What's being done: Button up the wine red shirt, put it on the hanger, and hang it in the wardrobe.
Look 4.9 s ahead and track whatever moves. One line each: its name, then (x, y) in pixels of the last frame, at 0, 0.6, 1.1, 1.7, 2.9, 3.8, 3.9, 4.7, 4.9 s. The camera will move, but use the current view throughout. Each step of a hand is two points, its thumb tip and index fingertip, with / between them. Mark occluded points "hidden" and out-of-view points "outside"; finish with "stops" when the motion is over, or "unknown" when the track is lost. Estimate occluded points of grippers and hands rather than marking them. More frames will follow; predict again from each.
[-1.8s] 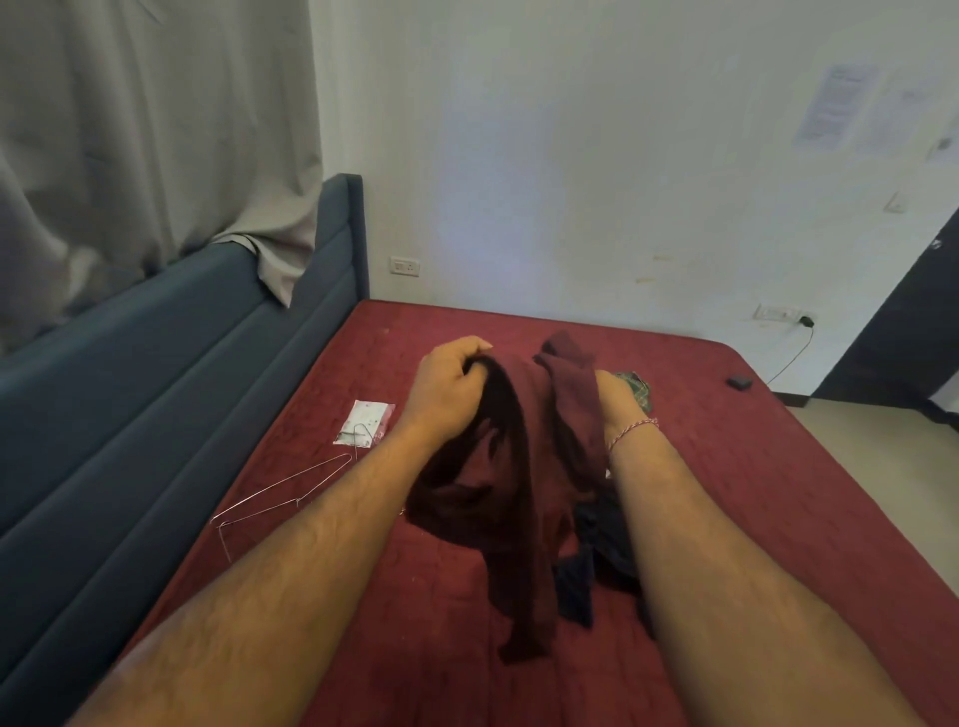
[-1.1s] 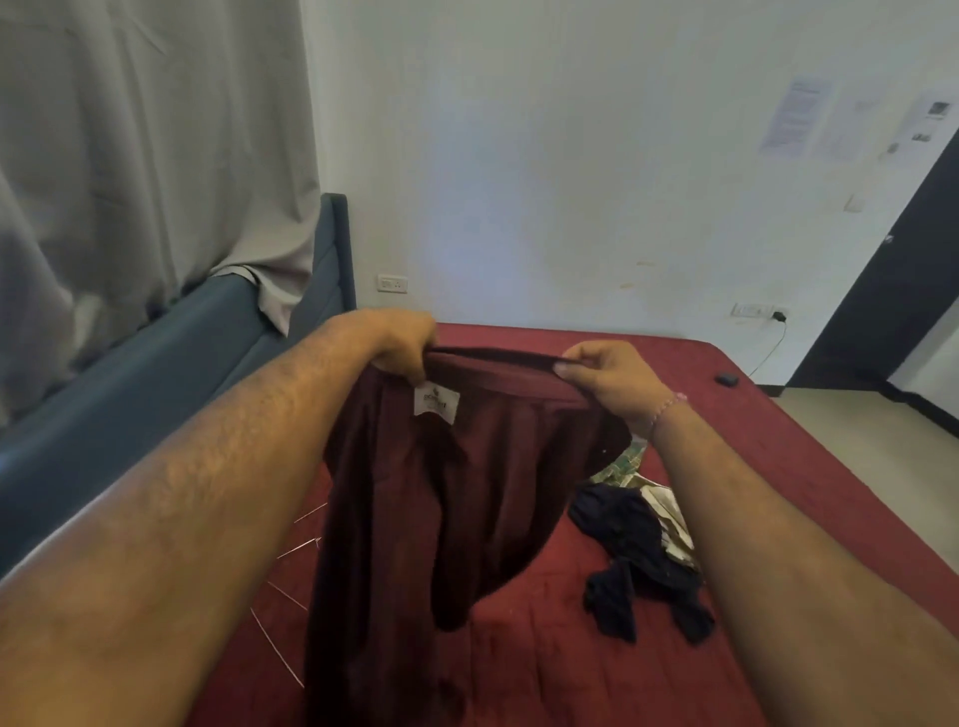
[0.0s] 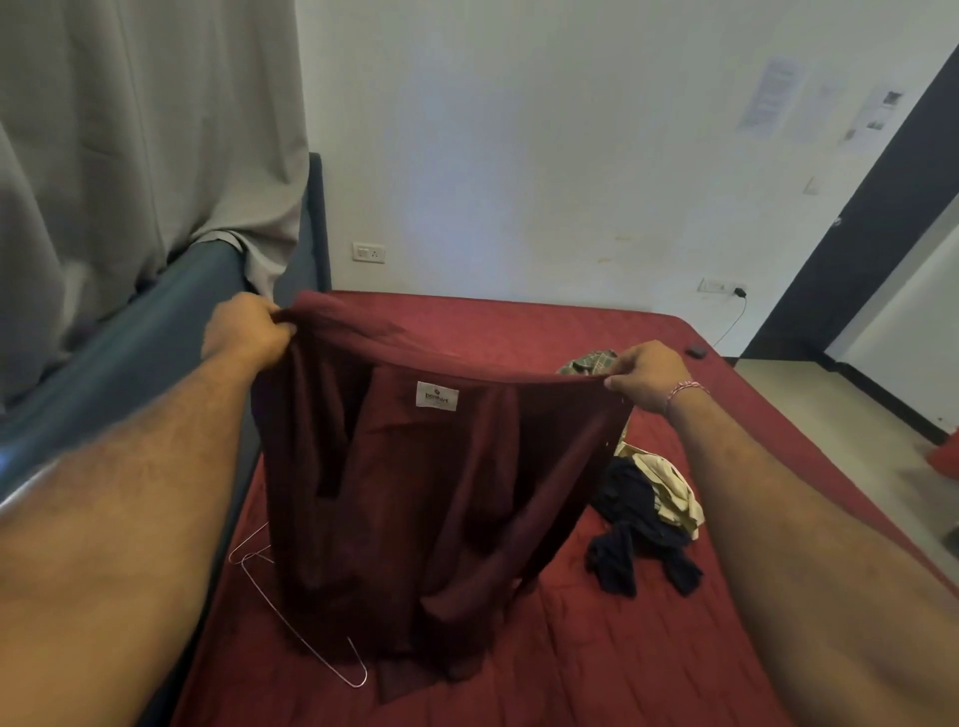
wine red shirt: (427, 495) (499, 571) (555, 666) (498, 707) (483, 681) (481, 712) (483, 715) (476, 713) (476, 711)
left hand: (294, 328)/(289, 326) (343, 376)/(366, 373) (435, 410)/(431, 422) (471, 589)/(487, 567) (467, 590)/(470, 598) (488, 656)/(489, 660) (490, 657)/(491, 662) (481, 653)/(484, 659) (481, 651)/(482, 654)
right hand: (610, 385)/(606, 381) (670, 421)/(661, 416) (685, 460)/(686, 460) (544, 602)/(548, 597) (528, 590)/(526, 589) (498, 652)/(501, 655) (496, 654)/(500, 656) stops

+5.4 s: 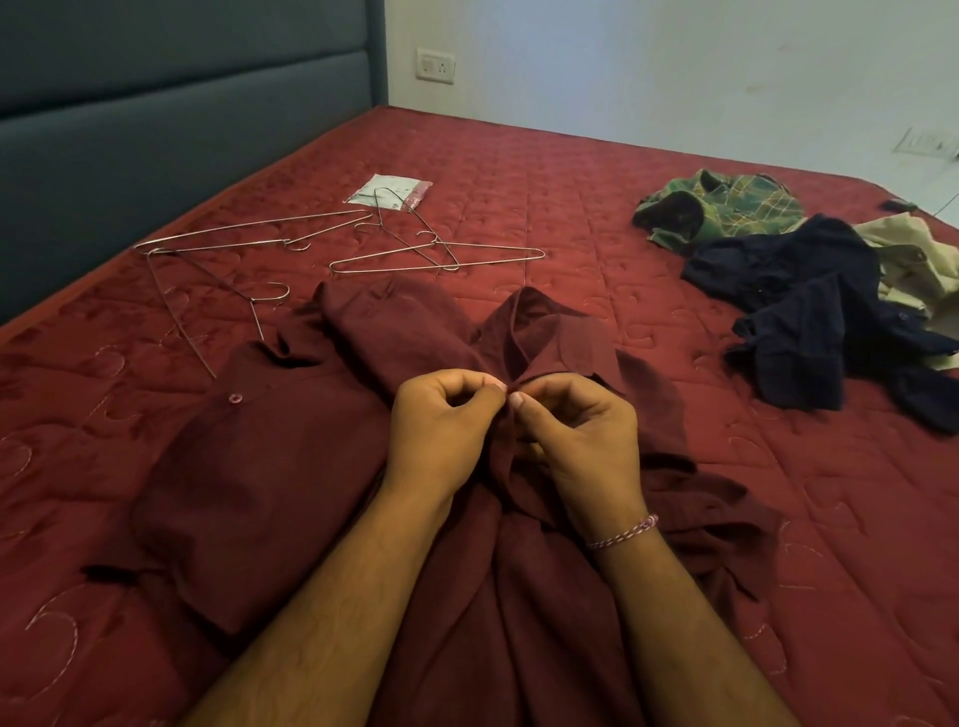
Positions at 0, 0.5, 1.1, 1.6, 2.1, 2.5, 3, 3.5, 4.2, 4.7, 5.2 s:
wine red shirt: (468, 495) (472, 495) (471, 501) (473, 503) (473, 503) (472, 501) (475, 522) (487, 467) (445, 496) (447, 488) (440, 485)
left hand: (497, 388)/(508, 390) (495, 388)/(508, 393) (512, 389)/(516, 399) (519, 398)/(523, 408) (500, 392)/(511, 399) (456, 403)/(489, 383) (450, 402)/(454, 392) (532, 539)/(530, 508) (531, 551)/(524, 540) (534, 538)/(530, 534) (525, 524)/(529, 527)
right hand: (515, 399)/(518, 398) (509, 404)/(516, 402) (520, 403)/(523, 410) (525, 407)/(533, 416) (525, 411)/(526, 420) (557, 393)/(556, 408) (571, 482)/(566, 478) (570, 529)/(574, 518) (555, 567)/(555, 551) (558, 539)/(552, 527) (530, 551)/(543, 536)

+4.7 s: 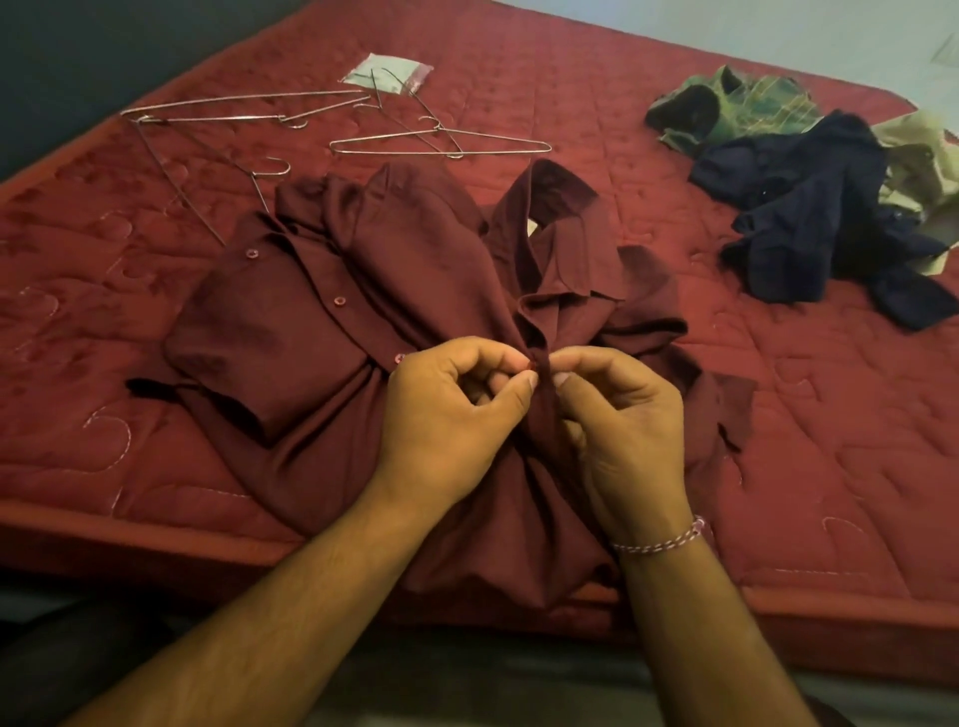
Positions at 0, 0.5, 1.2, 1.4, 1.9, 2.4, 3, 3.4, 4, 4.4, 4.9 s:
wine red shirt: (457, 330) (450, 330) (454, 327) (453, 329) (446, 330) (447, 320) (499, 376) (511, 308) (448, 338) (476, 342) (457, 337)
left hand: (533, 376)/(530, 368) (524, 367)/(528, 368) (511, 356)/(514, 362) (512, 368)/(515, 370) (514, 362)/(523, 383) (514, 359)/(526, 385) (481, 389)/(483, 384) outside (388, 310)/(393, 301) (456, 348)/(467, 307) (412, 289)/(414, 260)
right hand: (554, 377)/(549, 363) (528, 387)/(541, 373) (528, 373)/(531, 373) (527, 376)/(537, 385) (538, 370)/(540, 375) (533, 376)/(539, 377) (573, 404)/(566, 412) (690, 70)/(709, 99) (540, 333)/(544, 342) (519, 361)/(510, 359) (526, 344)/(516, 330)

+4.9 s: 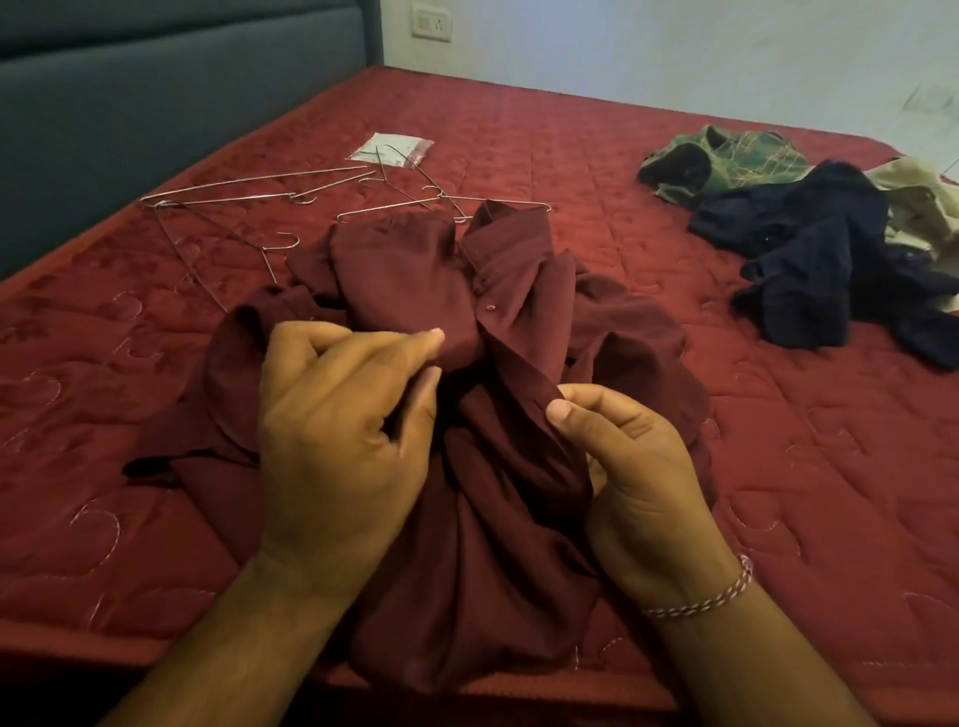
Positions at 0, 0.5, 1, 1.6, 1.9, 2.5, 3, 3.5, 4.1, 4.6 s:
wine red shirt: (472, 412) (452, 376) (472, 398) (452, 383) (455, 384) (460, 378) (493, 408) (470, 431) (507, 351) (459, 400)
left hand: (423, 364)/(425, 334) (481, 425)/(464, 393) (491, 424)/(470, 399) (481, 434)/(475, 413) (479, 438)/(476, 417) (491, 440)/(491, 426) (483, 428)/(480, 405) (446, 467)/(456, 458) (430, 112)/(455, 44) (458, 458)/(450, 423)
right hand: (547, 416)/(535, 400) (505, 433)/(510, 410) (534, 428)/(509, 423) (496, 449)/(493, 434) (487, 455)/(487, 439) (509, 446)/(521, 457) (513, 431)/(519, 441) (526, 510)/(548, 513) (630, 140)/(631, 155) (514, 437)/(509, 432)

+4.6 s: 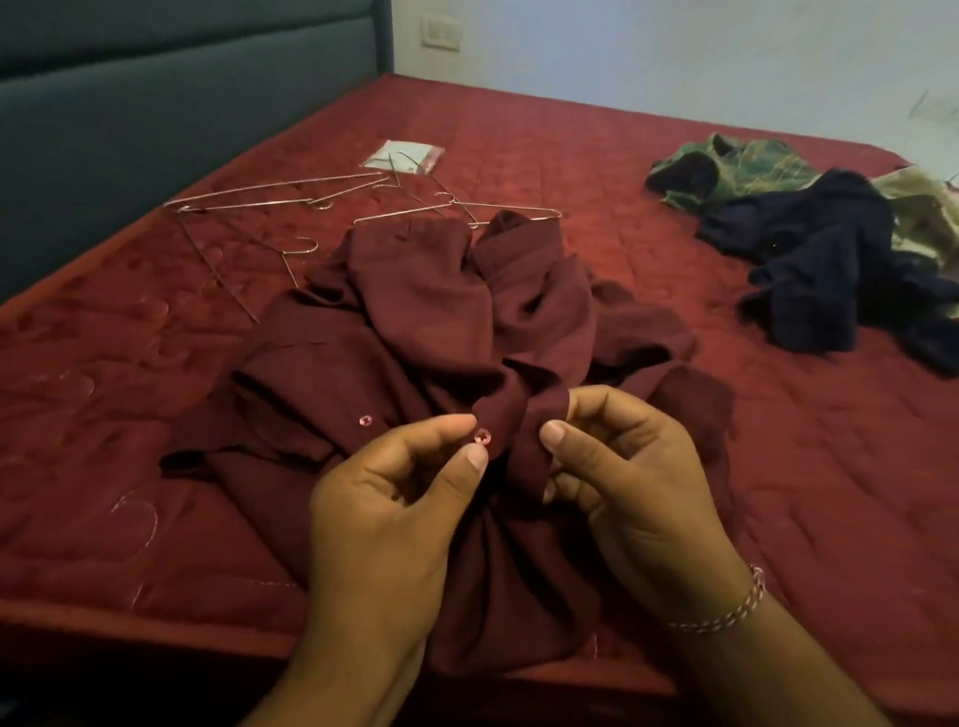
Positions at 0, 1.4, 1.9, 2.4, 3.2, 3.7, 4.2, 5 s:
wine red shirt: (487, 397) (479, 396) (476, 409) (478, 409) (475, 402) (474, 421) (476, 416) (494, 429)
left hand: (485, 453)/(478, 419) (498, 459)/(486, 431) (488, 477)/(496, 458) (510, 473)/(501, 434) (494, 473)/(501, 427) (510, 463)/(517, 476) (511, 472)/(510, 499) (474, 444)/(487, 474)
right hand: (541, 433)/(534, 428) (513, 470)/(532, 400) (505, 482)/(508, 417) (509, 486)/(513, 419) (501, 481)/(548, 407) (513, 472)/(544, 461) (525, 486)/(552, 449) (506, 490)/(519, 497)

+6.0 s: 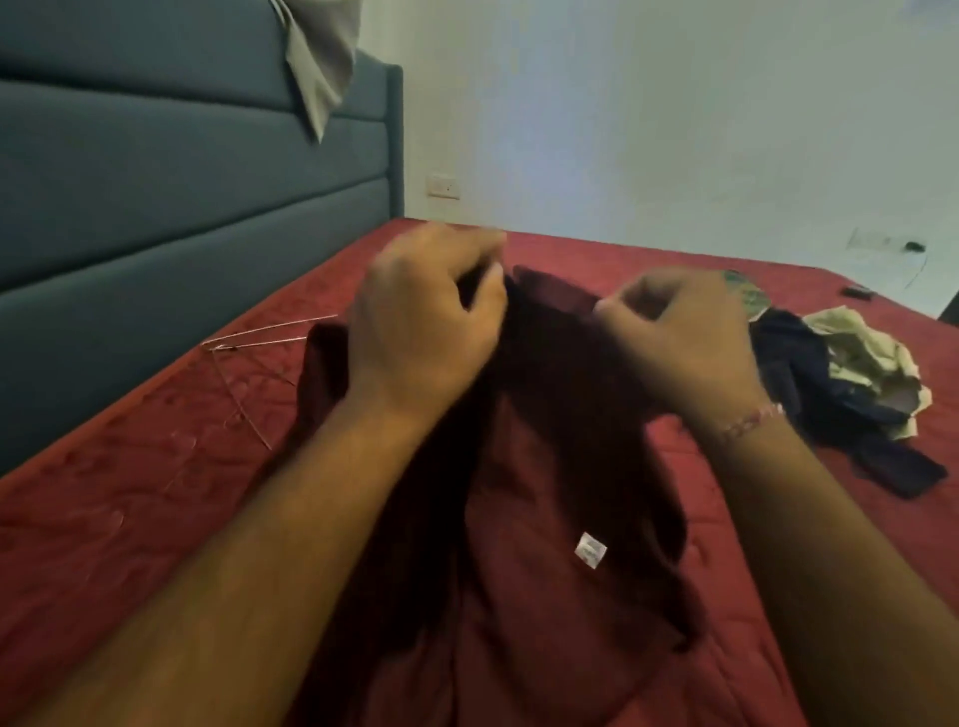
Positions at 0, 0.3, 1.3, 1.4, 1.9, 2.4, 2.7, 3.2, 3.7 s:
wine red shirt: (509, 495) (475, 518) (461, 548) (460, 550) (459, 549) (455, 547) (452, 551) stops
left hand: (486, 265)/(496, 243) (475, 554)/(473, 537) (515, 606)/(506, 594) (515, 604)/(505, 590) (502, 597)/(507, 584) (495, 606)/(493, 604) (487, 590)/(503, 602) (487, 590)/(495, 608) (496, 597)/(505, 619)
right hand: (606, 305)/(614, 324) (510, 566)/(532, 575) (532, 605)/(533, 599) (533, 606)/(532, 600) (524, 607)/(522, 595) (512, 614)/(513, 582) (502, 616)/(497, 589) (502, 616)/(504, 600) (514, 601)/(514, 610)

